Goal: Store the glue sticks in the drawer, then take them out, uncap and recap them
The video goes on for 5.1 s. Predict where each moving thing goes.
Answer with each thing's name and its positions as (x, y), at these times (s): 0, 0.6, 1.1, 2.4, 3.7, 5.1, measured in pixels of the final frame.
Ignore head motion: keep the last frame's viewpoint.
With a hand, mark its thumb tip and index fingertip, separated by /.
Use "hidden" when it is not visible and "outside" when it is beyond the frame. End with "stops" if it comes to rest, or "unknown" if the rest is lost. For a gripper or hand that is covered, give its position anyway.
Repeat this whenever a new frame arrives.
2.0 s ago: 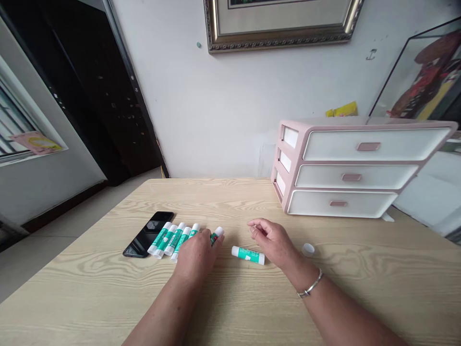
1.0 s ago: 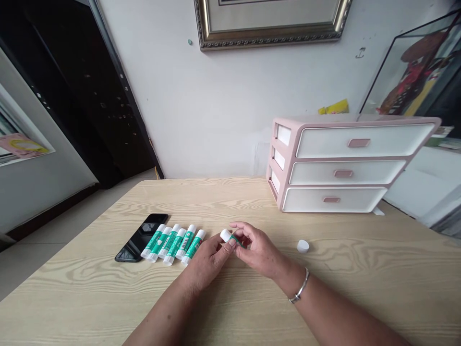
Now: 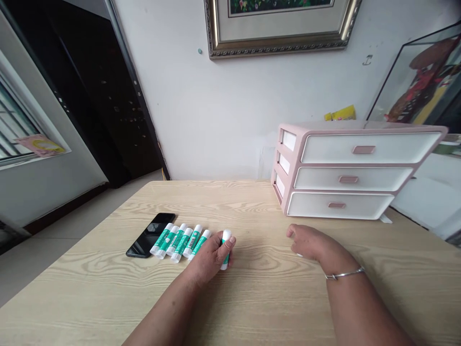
green and white glue stick: (225, 249) (232, 248) (233, 248) (221, 250) (229, 260) (247, 250)
small white glue stick cap: (299, 254) (247, 239) (241, 239) hidden hidden hidden
green and white glue stick: (200, 244) (200, 244) (200, 244) (200, 244) (200, 244) (239, 253)
green and white glue stick: (182, 245) (182, 245) (182, 245) (182, 245) (184, 232) (210, 288)
green and white glue stick: (176, 240) (176, 240) (176, 240) (176, 240) hidden (213, 258)
green and white glue stick: (161, 238) (161, 238) (161, 238) (161, 238) hidden (207, 240)
left hand: (235, 239)/(233, 252) (243, 250)/(239, 254) (241, 251)/(242, 251) (225, 236)/(221, 263) (194, 226)/(183, 222) (212, 237)/(211, 231)
right hand: (293, 245)/(286, 236) (245, 236)/(241, 226) (241, 243)/(233, 232) (244, 257)/(236, 219) (240, 257)/(227, 247) (253, 239)/(239, 230)

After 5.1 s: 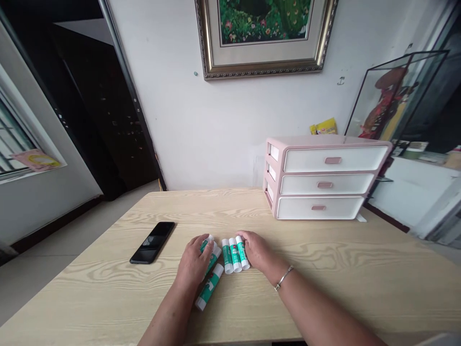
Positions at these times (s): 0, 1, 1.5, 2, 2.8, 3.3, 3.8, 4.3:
white drawer with pink handle: (318, 208) (318, 208) (318, 208) (317, 208) (318, 209) (332, 227) stops
left hand: (210, 240)/(210, 236) (209, 286)/(204, 259) unknown
right hand: (247, 242)/(235, 234) (266, 243)/(264, 238) (315, 216)/(316, 217) (322, 209)/(319, 211) (317, 202)/(314, 204) (332, 223)/(331, 227) unknown

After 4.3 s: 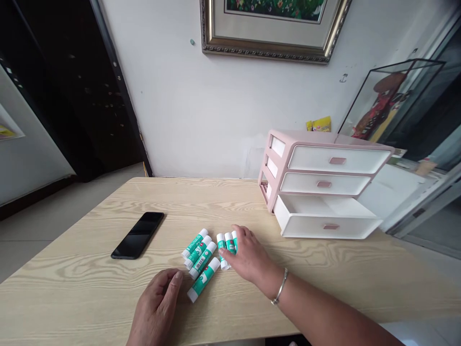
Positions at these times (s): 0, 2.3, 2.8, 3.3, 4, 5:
green and white glue stick: (236, 242) (296, 205) (297, 206) hidden hidden hidden
green and white glue stick: (204, 279) (204, 279) (204, 279) (204, 279) (208, 285) (299, 205)
green and white glue stick: (203, 259) (203, 259) (203, 259) (203, 259) (207, 273) (300, 211)
right hand: (223, 250)/(230, 230) (304, 214)/(297, 210) (295, 209)/(298, 208) unknown

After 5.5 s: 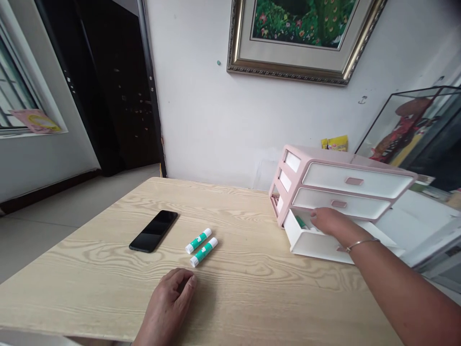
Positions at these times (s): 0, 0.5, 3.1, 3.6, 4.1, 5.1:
white drawer with pink handle: (339, 249) (339, 249) (342, 247) (328, 228) (328, 226) (328, 224)
right hand: (314, 220)/(312, 219) (212, 259)/(197, 239) (313, 252)/(329, 242) (305, 233)/(315, 221) (294, 236)/(298, 225) (243, 215)/(240, 215)

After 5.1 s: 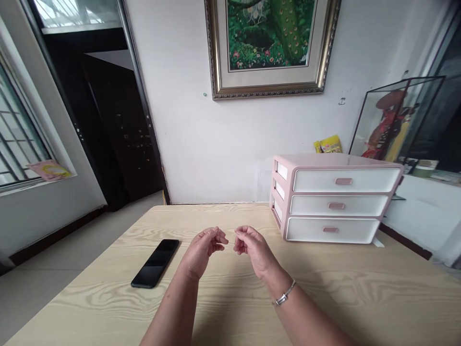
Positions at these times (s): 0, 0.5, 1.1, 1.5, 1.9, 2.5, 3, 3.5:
left hand: (220, 229)/(224, 236) (214, 253)/(213, 212) (205, 250)/(197, 199) (204, 245)/(197, 201) (204, 247)/(198, 203) (201, 248)/(196, 205) (202, 248)/(196, 206) (213, 250)/(218, 241)
right hand: (238, 233)/(236, 233) (253, 244)/(248, 213) (270, 232)/(265, 192) (263, 231)/(260, 196) (263, 232)/(260, 198) (268, 234)/(266, 198) (267, 234)/(264, 199) (263, 237)/(260, 226)

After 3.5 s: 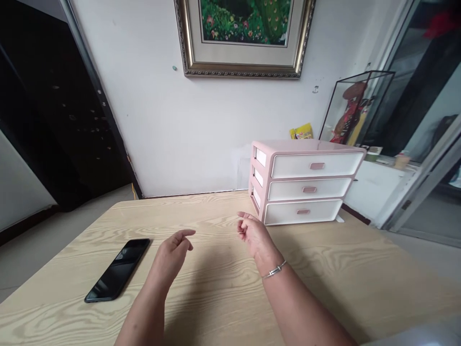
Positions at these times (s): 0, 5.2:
left hand: (187, 247)/(194, 236) (194, 274)/(197, 277)

